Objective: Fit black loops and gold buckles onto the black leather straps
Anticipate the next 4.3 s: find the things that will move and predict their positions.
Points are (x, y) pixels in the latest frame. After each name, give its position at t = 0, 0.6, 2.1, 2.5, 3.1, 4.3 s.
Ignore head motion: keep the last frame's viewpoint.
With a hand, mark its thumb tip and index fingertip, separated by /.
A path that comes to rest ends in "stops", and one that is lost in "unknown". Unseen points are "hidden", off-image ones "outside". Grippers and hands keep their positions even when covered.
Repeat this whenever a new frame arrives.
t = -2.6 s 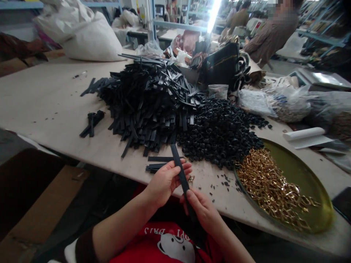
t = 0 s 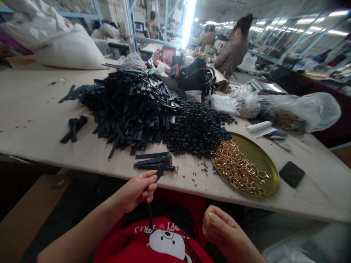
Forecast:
black leather strap: (152, 186) (171, 181) hidden hidden (170, 109) (148, 180)
metal thread snips: hidden hidden hidden hidden (227, 92) (168, 163)
left hand: (161, 177)/(165, 173) (176, 179)/(176, 184) unknown
right hand: (210, 212)/(212, 228) (252, 194)/(247, 194) unknown

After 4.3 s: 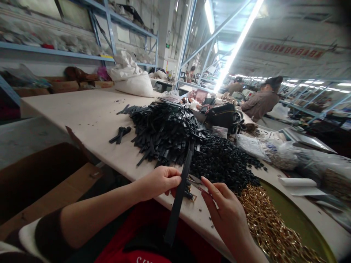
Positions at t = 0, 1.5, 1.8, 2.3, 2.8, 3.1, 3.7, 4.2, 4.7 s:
black leather strap: (180, 192) (173, 212) (172, 202) (173, 195) (174, 197) (174, 196) (175, 195) (179, 192) (174, 195)
metal thread snips: (199, 183) (193, 201) (193, 204) (188, 200) (189, 198) (189, 200) (189, 200) (188, 199) (189, 201)
left hand: (183, 181)/(186, 187) (182, 197)/(182, 202) (179, 187)/(179, 191) (176, 180)/(177, 187) (179, 181)/(179, 186) (178, 181)/(179, 185) (178, 180)/(179, 185) (182, 180)/(181, 184) (177, 181)/(178, 184)
right hand: (204, 194)/(201, 178) (200, 207)/(190, 199) (201, 210)/(192, 199) (194, 208)/(188, 195) (195, 209)/(189, 195) (196, 208)/(190, 194) (196, 209)/(191, 194) (192, 209)/(188, 196) (195, 210)/(187, 198)

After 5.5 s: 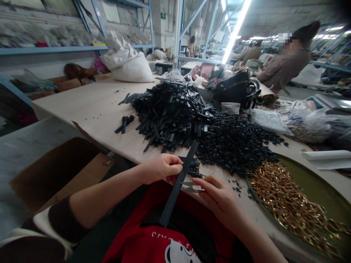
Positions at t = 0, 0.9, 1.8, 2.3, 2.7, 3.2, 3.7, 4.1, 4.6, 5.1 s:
metal thread snips: (194, 187) (195, 193) (195, 190) (195, 189) (196, 181) (193, 181) (192, 179) (194, 183) (193, 188) (195, 186)
right hand: (200, 190)/(191, 181) (201, 194)/(193, 188) (200, 195)/(193, 188) (202, 192)/(194, 187) (201, 187)/(195, 178) (197, 190)/(192, 180) (196, 188)/(191, 181) (200, 189)/(192, 181) (200, 191)/(192, 186) (200, 190)/(192, 184)

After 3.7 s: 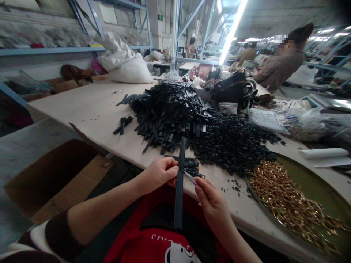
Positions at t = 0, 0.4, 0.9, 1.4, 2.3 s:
black leather strap: (180, 183) (179, 186) (179, 188) (178, 188) (150, 207)
metal thread snips: (192, 180) (194, 184) (193, 189) (196, 187) (182, 196)
left hand: (184, 169)/(182, 172) (181, 173)/(180, 175) (181, 174)/(180, 177) (181, 175)/(180, 177) (156, 192)/(165, 192)
right hand: (196, 188)/(191, 181) (200, 190)/(192, 181) (200, 192)/(192, 186) (200, 191)/(192, 184) (184, 196)/(175, 198)

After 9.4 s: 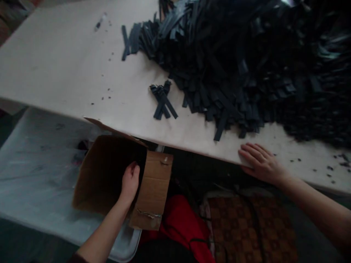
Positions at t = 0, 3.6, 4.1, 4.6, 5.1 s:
right hand: (244, 164)/(240, 153) (255, 239)/(245, 228) (319, 245)/(294, 218) (327, 112)/(337, 91) outside

